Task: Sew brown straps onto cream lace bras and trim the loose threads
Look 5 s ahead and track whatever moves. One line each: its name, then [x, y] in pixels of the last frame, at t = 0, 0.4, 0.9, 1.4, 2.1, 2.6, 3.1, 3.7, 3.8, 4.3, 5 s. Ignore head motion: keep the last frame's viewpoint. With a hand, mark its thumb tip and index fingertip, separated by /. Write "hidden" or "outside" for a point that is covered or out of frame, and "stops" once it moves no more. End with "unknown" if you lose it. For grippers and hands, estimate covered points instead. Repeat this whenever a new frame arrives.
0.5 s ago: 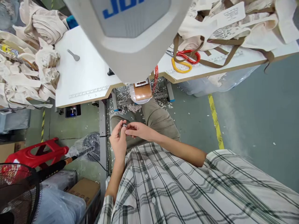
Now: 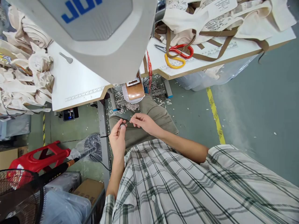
small metal bobbin case: [122, 126] [129, 127] [134, 128] [135, 126] [144, 125] [142, 127] [141, 128] [143, 122] stops
black thread snips on a red ribbon: [150, 91] [150, 91] [165, 79] [161, 92] [154, 122] [157, 116] [151, 118] [158, 115] stops
left hand: [124, 125]/[121, 120] [130, 126]/[128, 123] [133, 124]/[134, 120] [135, 122]/[134, 111] [147, 128]/[144, 111] [144, 129]/[138, 108] [145, 131]/[140, 113] [143, 125]/[142, 122] stops
right hand: [130, 120]/[131, 124] [129, 118]/[132, 120] [165, 69]/[159, 71] unknown

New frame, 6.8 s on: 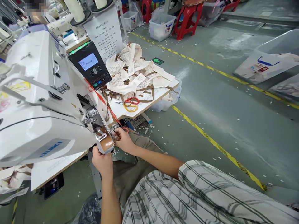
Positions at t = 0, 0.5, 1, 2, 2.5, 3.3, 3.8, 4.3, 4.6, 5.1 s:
black thread snips on a red ribbon: [116, 135] [157, 130] hidden hidden hidden hidden [128, 137] stops
cream lace bra with brown straps: hidden hidden [132, 82] outside [147, 210] [127, 195] [124, 188] [124, 180] stops
left hand: [108, 146]/[105, 149] [109, 142]/[100, 144] [101, 156]/[111, 150] outside/[119, 217] unknown
right hand: [110, 141]/[113, 137] [155, 131]/[155, 130] [122, 92]/[124, 89] outside outside [130, 190]/[132, 188] [131, 190]/[133, 184] [131, 184]/[131, 181] [133, 186]/[130, 184] [134, 188]/[132, 186]

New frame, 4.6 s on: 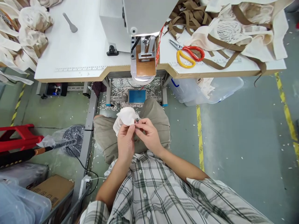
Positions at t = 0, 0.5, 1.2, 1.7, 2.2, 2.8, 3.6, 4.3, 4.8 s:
scissors with red and yellow handles: [187, 54] [187, 54] [187, 54] [187, 54] [187, 54] [183, 47] [154, 134] [152, 133] [152, 132]
cream lace bra with brown straps: [126, 119] [127, 120] [130, 121] [130, 119] [137, 117] [130, 118] [133, 116] [134, 114] [135, 114]
left hand: [134, 125]/[133, 122] [135, 127]/[134, 122] [129, 121]/[133, 119] [136, 128]/[135, 126] [140, 126]/[139, 132] [115, 118]/[113, 119] [135, 123]/[133, 122] stops
right hand: [135, 128]/[132, 126] [136, 130]/[134, 129] [137, 130]/[135, 130] [137, 129]/[135, 130] [137, 126]/[135, 127] [191, 40]/[189, 42] [154, 145]/[149, 125] [153, 141]/[148, 122] [152, 138]/[148, 121]

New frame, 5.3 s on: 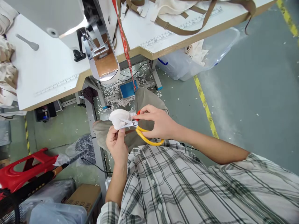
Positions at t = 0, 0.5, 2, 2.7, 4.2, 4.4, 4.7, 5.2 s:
black thread snips on a red ribbon: [135, 88] [135, 88] [135, 88] [135, 88] hidden [139, 104] [119, 125] [122, 123]
scissors with red and yellow handles: [143, 128] [147, 128] [144, 128] [163, 103] [150, 23] stops
cream lace bra with brown straps: [121, 118] [124, 119] [122, 118] [120, 120] [114, 121] [116, 118] [118, 117] [119, 115]
left hand: [123, 128]/[124, 128] [127, 128]/[126, 128] [124, 127]/[124, 126] [118, 126]/[119, 128] [103, 124]/[104, 123] [105, 124]/[107, 122] [109, 124]/[110, 122] [112, 122]/[112, 121]
right hand: [140, 131]/[131, 118] [143, 132]/[135, 118] [141, 130]/[135, 118] [159, 106]/[156, 94] unknown

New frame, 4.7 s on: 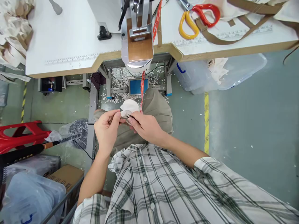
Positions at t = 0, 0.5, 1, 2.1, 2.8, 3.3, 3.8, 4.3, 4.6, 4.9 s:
black thread snips on a red ribbon: [132, 117] [133, 116] [146, 112] [155, 108] [171, 76] hidden hidden hidden hidden hidden
cream lace bra with brown straps: [129, 108] [131, 107] [133, 111] [131, 113] [135, 119] [136, 115] [128, 119] [117, 123] [110, 112] [105, 58]
left hand: [119, 113]/[120, 111] [122, 113]/[122, 111] [124, 115]/[124, 114] [127, 115]/[127, 115] [132, 122]/[133, 123] [110, 95]/[111, 90] [123, 125]/[139, 115] [81, 121]/[111, 104] [55, 121]/[95, 85] [131, 99]/[121, 52]
right hand: [129, 120]/[130, 123] [129, 117]/[126, 119] [142, 113]/[142, 121] [146, 112]/[149, 111] [153, 122]/[151, 108] [141, 119]/[145, 119] [134, 112]/[135, 114] [133, 127]/[132, 128] [136, 101]/[129, 116] [137, 39]/[136, 43]

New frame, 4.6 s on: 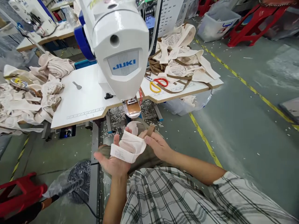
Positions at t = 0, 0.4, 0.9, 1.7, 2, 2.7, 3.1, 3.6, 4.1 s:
cream lace bra with brown straps: [129, 145] [123, 117] [123, 114] [125, 114] [124, 113] stops
left hand: [99, 156]/[116, 130] [139, 136]/[129, 114] [139, 128]/[134, 112] [135, 122]/[129, 107] stops
right hand: [143, 137]/[140, 145] [136, 108]/[135, 109] [136, 98]/[135, 98] [133, 93]/[133, 95] [134, 93]/[133, 94] [134, 93]/[134, 94] [134, 94]/[132, 93] [139, 94]/[138, 94] [140, 105]/[142, 104]

